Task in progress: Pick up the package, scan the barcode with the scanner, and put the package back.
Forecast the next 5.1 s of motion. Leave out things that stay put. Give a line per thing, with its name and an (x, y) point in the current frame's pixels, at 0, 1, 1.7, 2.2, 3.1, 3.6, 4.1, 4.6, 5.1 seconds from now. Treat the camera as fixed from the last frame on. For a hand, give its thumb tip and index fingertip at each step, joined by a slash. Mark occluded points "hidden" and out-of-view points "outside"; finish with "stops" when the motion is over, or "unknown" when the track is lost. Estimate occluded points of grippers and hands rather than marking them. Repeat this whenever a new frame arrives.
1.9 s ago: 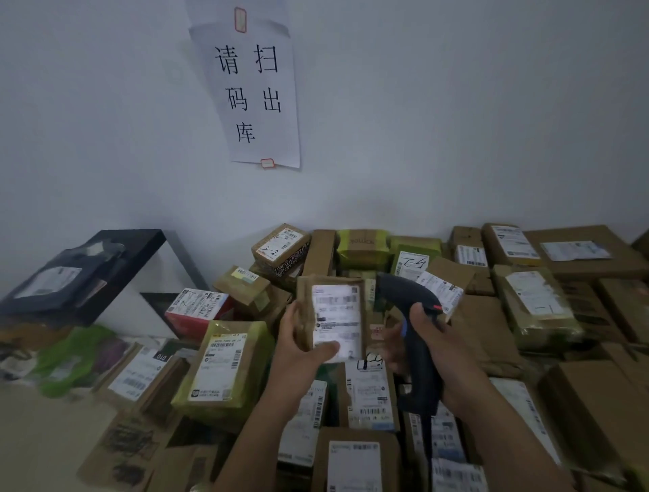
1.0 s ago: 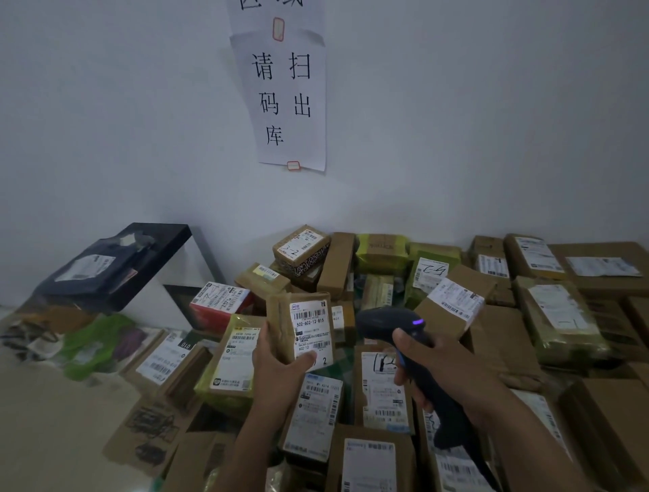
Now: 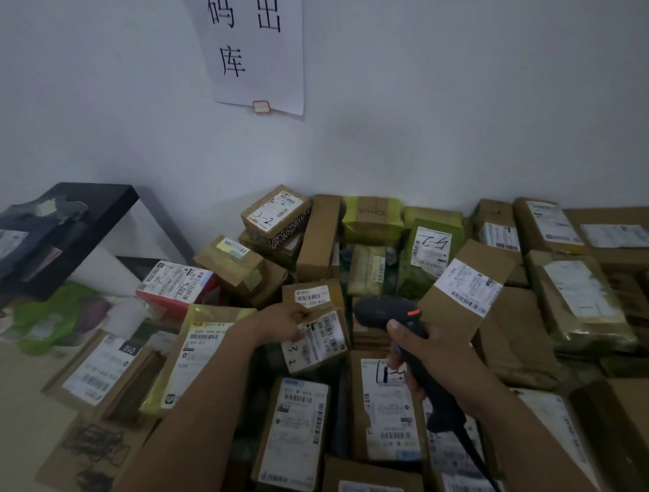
black handheld barcode scanner: (409, 340) (404, 338) (401, 321) (407, 329) (412, 328) (439, 318) (443, 316) (548, 320) (536, 315)
small brown box with barcode sticker: (314, 296) (314, 296) (321, 301) (330, 288) (323, 294) (328, 294) (327, 308) (342, 305) (342, 305)
oblong brown box with white label across its middle: (467, 289) (467, 289) (467, 289) (467, 289) (467, 289) (467, 289) (467, 289) (479, 277) (409, 275)
left hand: (301, 333)/(309, 310) (311, 334)/(316, 319) (316, 318)/(300, 277) (318, 322)/(295, 266) (307, 328)/(296, 275) (308, 303)/(307, 259) (318, 316)/(320, 296) (486, 314)/(442, 268) (434, 318)/(366, 274)
right hand: (388, 322)/(391, 351) (382, 320)/(386, 347) (382, 306)/(383, 335) (388, 316)/(390, 344) (388, 314)/(395, 340) (417, 304)/(422, 341) (422, 303)/(425, 340) (531, 299)/(519, 333) (518, 293)/(503, 331)

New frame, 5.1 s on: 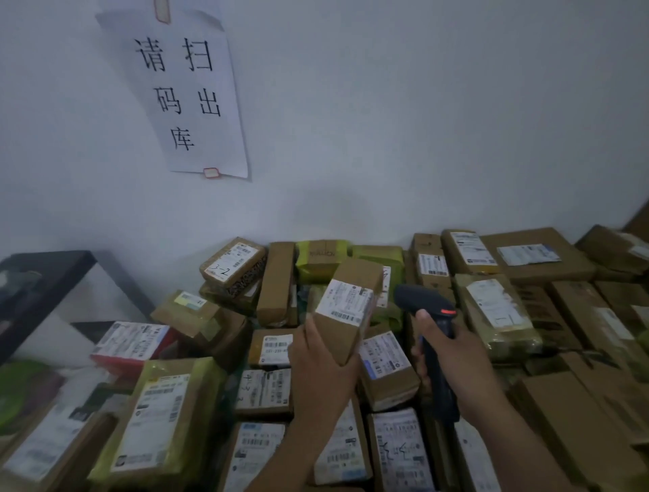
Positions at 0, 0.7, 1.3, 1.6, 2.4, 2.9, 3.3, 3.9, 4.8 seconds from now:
black handheld barcode scanner: (434, 327) (330, 295) (336, 280) (342, 281) (363, 282) (355, 289) (356, 291) (428, 246) (327, 265)
oblong brown box with white label across its middle: (345, 306) (267, 353) (264, 360) stops
long plain cardboard box with side label: (278, 282) (278, 282) (275, 268) (277, 266) (268, 255) (261, 282) (267, 279) (359, 257) (394, 252)
left hand: (363, 342)/(304, 310) (288, 388)/(232, 359) (290, 300)/(267, 297) (285, 292)/(259, 289) (243, 293)/(224, 280) (225, 299)/(209, 281) (227, 297)/(213, 279) (341, 282)/(312, 262) (292, 301)/(283, 281)
right hand: (417, 310)/(415, 345) (309, 278)/(318, 310) (321, 267)/(327, 291) (328, 267)/(331, 292) (346, 282)/(358, 299) (338, 293)/(353, 304) (338, 292)/(354, 304) (423, 230)/(411, 259) (312, 257)/(319, 282)

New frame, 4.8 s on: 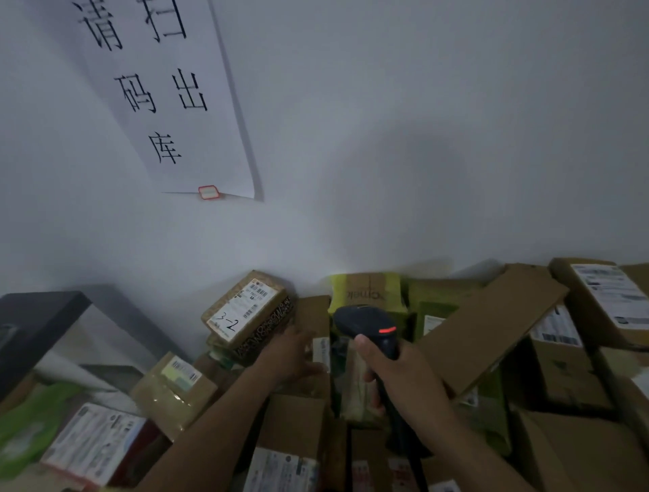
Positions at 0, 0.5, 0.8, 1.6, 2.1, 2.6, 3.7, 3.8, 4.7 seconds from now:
black handheld barcode scanner: (380, 347) (402, 348) (382, 351) (362, 374) (327, 376) (370, 351) (383, 358) (381, 361) (587, 371)
long plain cardboard box with side label: (490, 330) (490, 330) (490, 330) (490, 330) (490, 330) (490, 330) (490, 330) (490, 330) (500, 317)
narrow brown box with small sticker: (312, 340) (315, 338) (309, 333) (272, 304) (262, 312) (271, 310) (291, 329) (299, 335) (304, 423)
left hand: (326, 367)/(314, 333) (336, 369)/(306, 326) (316, 355)/(286, 323) (265, 357)/(241, 293) (250, 367)/(225, 296) (281, 341)/(249, 297) (316, 350)/(283, 329) (322, 351)/(294, 330) (491, 376)/(436, 311)
right hand: (354, 336)/(366, 375) (377, 337)/(385, 369) (359, 342)/(370, 381) (330, 372)/(355, 397) (296, 380)/(326, 409) (338, 345)/(367, 383) (357, 351)/(381, 384) (353, 355)/(378, 389) (557, 343)/(552, 398)

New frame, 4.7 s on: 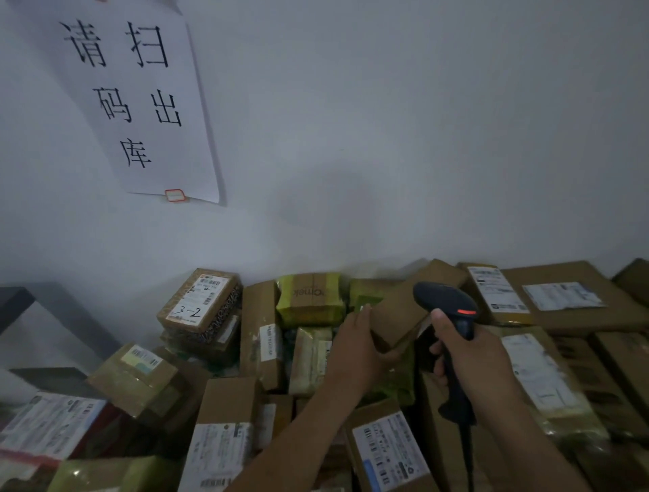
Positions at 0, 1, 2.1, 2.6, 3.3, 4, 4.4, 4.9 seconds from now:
black handheld barcode scanner: (454, 330) (386, 325) (331, 404) hidden hidden hidden hidden hidden
long plain cardboard box with side label: (411, 301) (254, 299) (256, 315) stops
left hand: (402, 344)/(366, 299) (264, 323)/(228, 305) (213, 398)/(209, 408) outside outside unknown
right hand: (436, 312)/(435, 351) (367, 317)/(373, 351) (293, 401)/(325, 433) unknown

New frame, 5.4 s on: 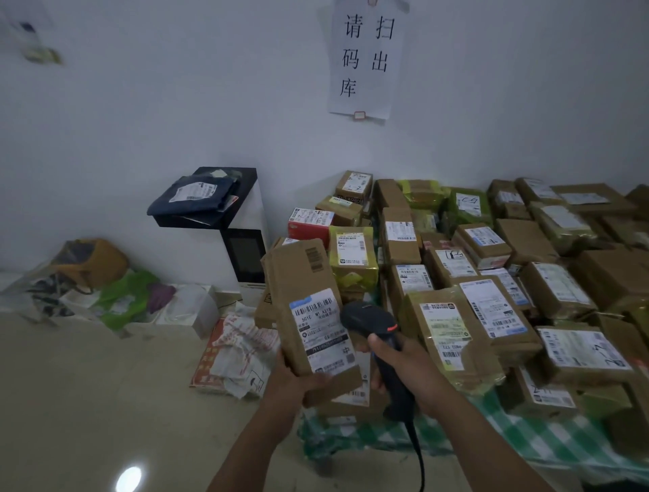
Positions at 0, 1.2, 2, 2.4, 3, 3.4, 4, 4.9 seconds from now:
black handheld barcode scanner: (382, 343) (376, 332) (516, 309) (498, 318) (408, 391) (393, 395) (409, 394) (405, 414)
long brown box with blue-and-white label: (312, 320) (269, 307) (456, 290) (466, 284) (467, 294) stops
flat brown box marked 4-1: (353, 391) (353, 391) (353, 391) (353, 391) (351, 359) (350, 364) (328, 366) (247, 379)
left hand: (337, 381)/(300, 347) (294, 361)/(242, 336) (440, 316)/(433, 299) (443, 316)/(438, 303) (349, 395)/(333, 358) (346, 399)/(340, 387) (352, 444)/(317, 415) (285, 447)/(229, 442)
right hand: (365, 337)/(362, 346) (355, 326)/(369, 356) (493, 296)/(488, 325) (473, 309)/(475, 331) (387, 391)/(394, 399) (373, 392)/(377, 399) (394, 400)/(395, 404) (389, 416)/(407, 438)

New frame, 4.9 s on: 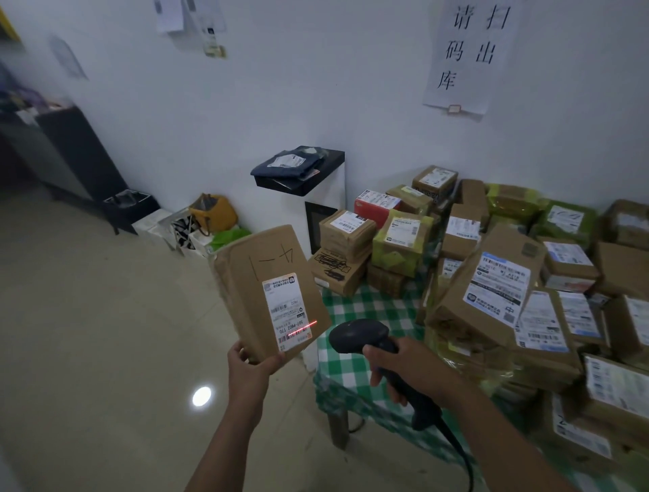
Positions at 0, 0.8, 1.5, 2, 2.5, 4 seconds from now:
black handheld barcode scanner: (377, 353) (437, 317) (536, 307) (541, 318) (461, 312) (438, 219)
long brown box with blue-and-white label: (490, 287) (490, 287) (490, 287) (486, 281) (396, 291) (382, 283)
flat brown box marked 4-1: (272, 294) (339, 324) (379, 339) (383, 333) (383, 333) hidden
left hand: (285, 354)/(249, 337) (314, 362)/(308, 352) (359, 343)/(355, 344) (469, 295)/(457, 289) (395, 333)/(367, 292) (391, 236)/(385, 232)
right hand: (361, 347)/(373, 373) (422, 306)/(421, 330) (523, 293)/(504, 319) (527, 300)/(516, 323) (443, 300)/(440, 323) (422, 212)/(422, 225)

